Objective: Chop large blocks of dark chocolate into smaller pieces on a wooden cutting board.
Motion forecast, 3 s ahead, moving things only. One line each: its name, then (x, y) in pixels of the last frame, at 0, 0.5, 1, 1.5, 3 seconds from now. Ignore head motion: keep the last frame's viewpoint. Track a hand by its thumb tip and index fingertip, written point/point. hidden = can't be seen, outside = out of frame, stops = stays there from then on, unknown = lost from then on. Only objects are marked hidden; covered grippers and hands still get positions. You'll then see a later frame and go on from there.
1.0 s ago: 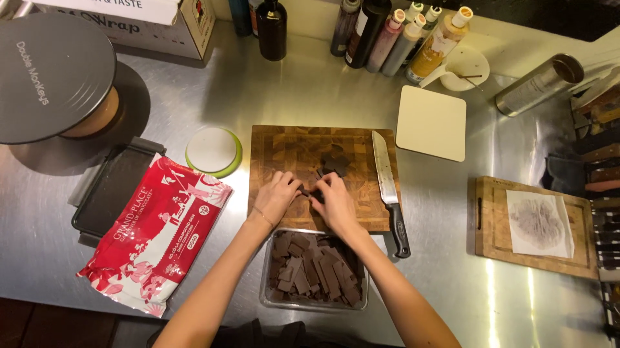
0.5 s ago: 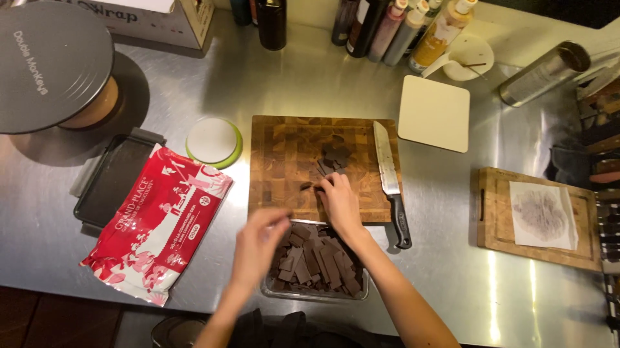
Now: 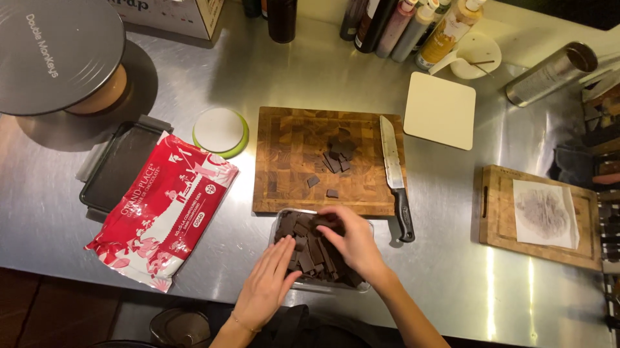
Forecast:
small square dark chocolate piece: (332, 193) (332, 193) (327, 193) (353, 199) hidden
left hand: (298, 275)/(290, 241) (268, 256)/(260, 228) (252, 237)/(249, 228) (312, 184)/(308, 170) (284, 186)/(280, 170)
right hand: (320, 228)/(323, 214) (317, 242)/(314, 228) (337, 189)/(337, 181) (349, 206)/(354, 195) (333, 174)/(331, 152)

